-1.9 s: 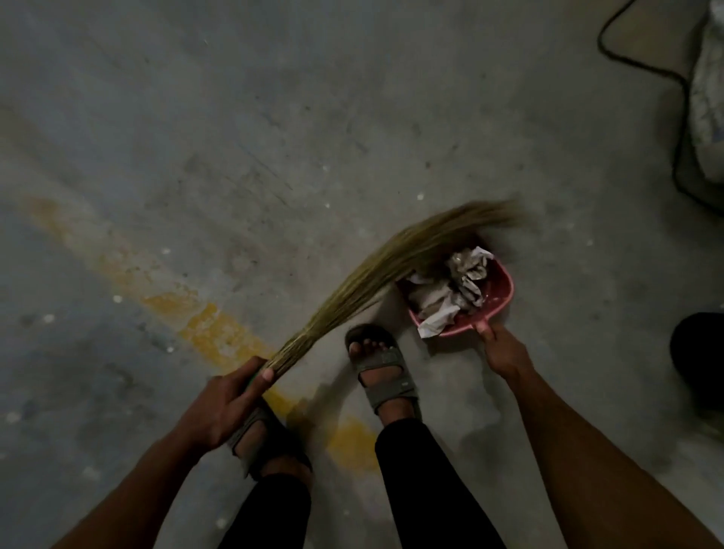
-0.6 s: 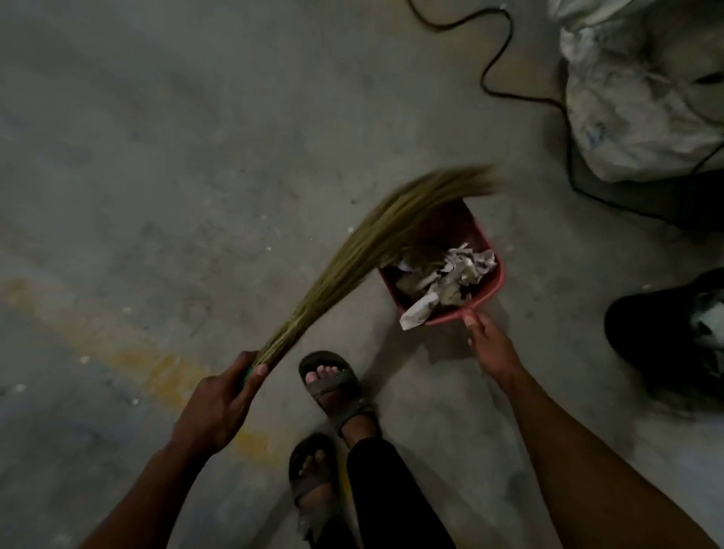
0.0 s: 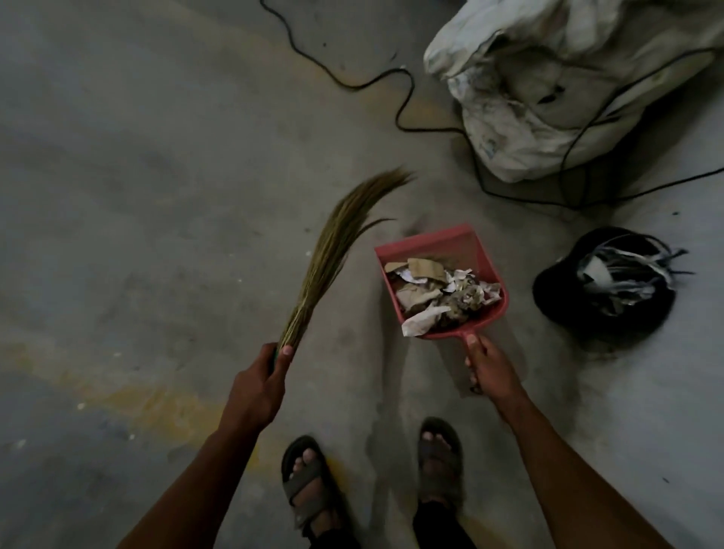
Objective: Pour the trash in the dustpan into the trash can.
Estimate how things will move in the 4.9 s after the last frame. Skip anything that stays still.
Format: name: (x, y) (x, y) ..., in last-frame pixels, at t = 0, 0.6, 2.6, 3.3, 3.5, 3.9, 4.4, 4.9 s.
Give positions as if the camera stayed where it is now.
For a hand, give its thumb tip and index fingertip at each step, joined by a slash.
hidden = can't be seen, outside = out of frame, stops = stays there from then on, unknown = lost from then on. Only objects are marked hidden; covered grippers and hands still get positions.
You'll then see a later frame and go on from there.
grass broom with green handle: (299, 320) (471, 326) (529, 332) (506, 330) (512, 329) (519, 321) (511, 322) (505, 329)
red plastic dustpan: (442, 282) (679, 290) outside (693, 253) (682, 253) (672, 254) (693, 256) (715, 249)
pile of crumpled paper scraps: (442, 295) (659, 303) (617, 270) stops
left hand: (291, 346)/(289, 352) (466, 348)/(455, 353) (520, 359)/(526, 359) (499, 357)/(495, 354) (507, 355)/(503, 353) (515, 344)/(513, 342) (505, 344)/(501, 340) (497, 352)/(501, 352)
right hand: (471, 336)/(461, 346) (700, 341)/(676, 362) outside (700, 303)/(708, 283) (684, 306)/(691, 285) (668, 314)/(682, 295) (670, 304)/outside (674, 279)/outside

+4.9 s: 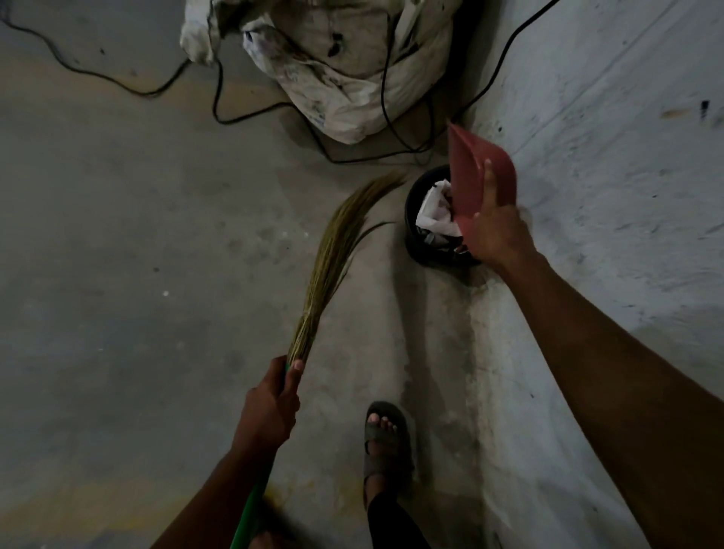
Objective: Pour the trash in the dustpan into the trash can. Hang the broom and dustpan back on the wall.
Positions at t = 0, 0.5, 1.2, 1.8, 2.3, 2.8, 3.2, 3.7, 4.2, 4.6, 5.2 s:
grass broom with green handle: (303, 336) (301, 330) (321, 310) (322, 315) (324, 314) (287, 330) (218, 384) outside hidden hidden hidden
red plastic dustpan: (480, 181) (454, 178) (463, 189) (490, 189) (508, 184) (531, 258) (529, 402) hidden hidden hidden hidden
left hand: (298, 363)/(303, 361) (297, 356)/(299, 353) (317, 336)/(319, 336) (318, 340)/(318, 337) (320, 341)/(320, 343) (281, 355)/(283, 364) (205, 421)/(200, 401) outside unknown
right hand: (460, 221)/(493, 160) (444, 227)/(469, 168) (463, 209)/(486, 164) (481, 216)/(508, 168) (514, 207)/(554, 161) (520, 313)/(589, 284) (503, 471)/(617, 443) unknown

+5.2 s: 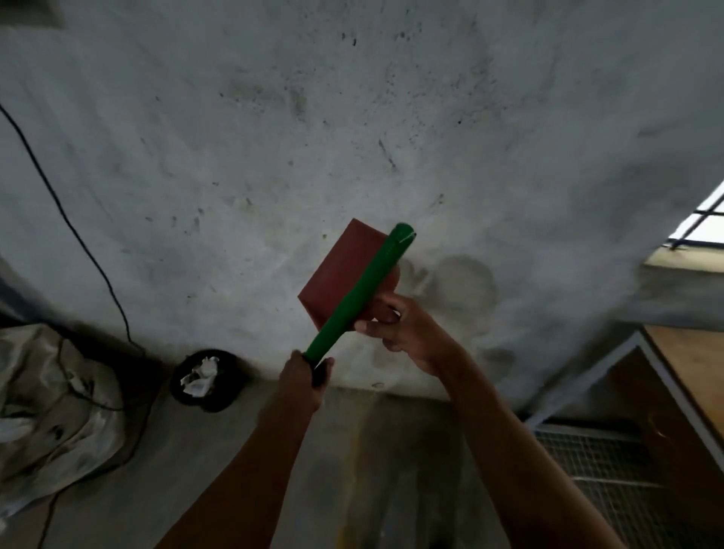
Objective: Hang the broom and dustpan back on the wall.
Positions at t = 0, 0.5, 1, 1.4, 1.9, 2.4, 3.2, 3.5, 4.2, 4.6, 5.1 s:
grass broom with green handle: (317, 351) (372, 307) (439, 338) (444, 353) (445, 369) (418, 386) (461, 363) (484, 279) (527, 290) (526, 207) (548, 102)
red plastic dustpan: (345, 273) (419, 204) (461, 232) (472, 251) (464, 272) (475, 292) (517, 356) (544, 328) (607, 235) (606, 163) (626, 81)
left hand: (302, 351)/(314, 357) (366, 310)/(379, 316) (457, 163)/(459, 165) (516, 174)/(490, 180) (483, 210)/(480, 222) (499, 277)/(489, 268) (532, 208)/(529, 211) (549, 196)/(550, 201) (575, 87)/(596, 99) outside outside
right hand: (359, 325)/(358, 312) (409, 254)/(407, 252) (435, 273)/(438, 278) (448, 287)/(452, 289) (493, 261)/(485, 256) (493, 262)/(478, 253) (533, 224)/(534, 227) (570, 195)/(571, 198) (649, 81)/(638, 82) outside outside

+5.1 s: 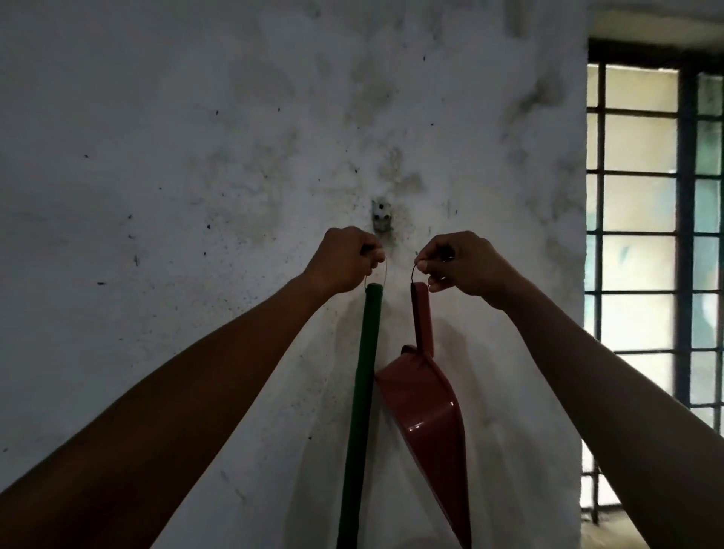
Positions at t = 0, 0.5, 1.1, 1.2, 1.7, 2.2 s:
grass broom with green handle: (355, 458) (406, 392) (410, 395) (424, 447) stops
red plastic dustpan: (425, 421) (450, 401) (436, 381) (445, 380) (463, 386) (408, 371)
left hand: (377, 251)/(378, 259) (382, 221)/(384, 215) (390, 211)/(399, 212) (411, 212)/(417, 216) (422, 219)/(419, 226) (391, 227)/(385, 231)
right hand: (424, 267)/(421, 266) (419, 252)/(415, 252) (437, 230)/(430, 233) (442, 219)/(433, 223) (426, 211)/(419, 211) (396, 223)/(399, 220)

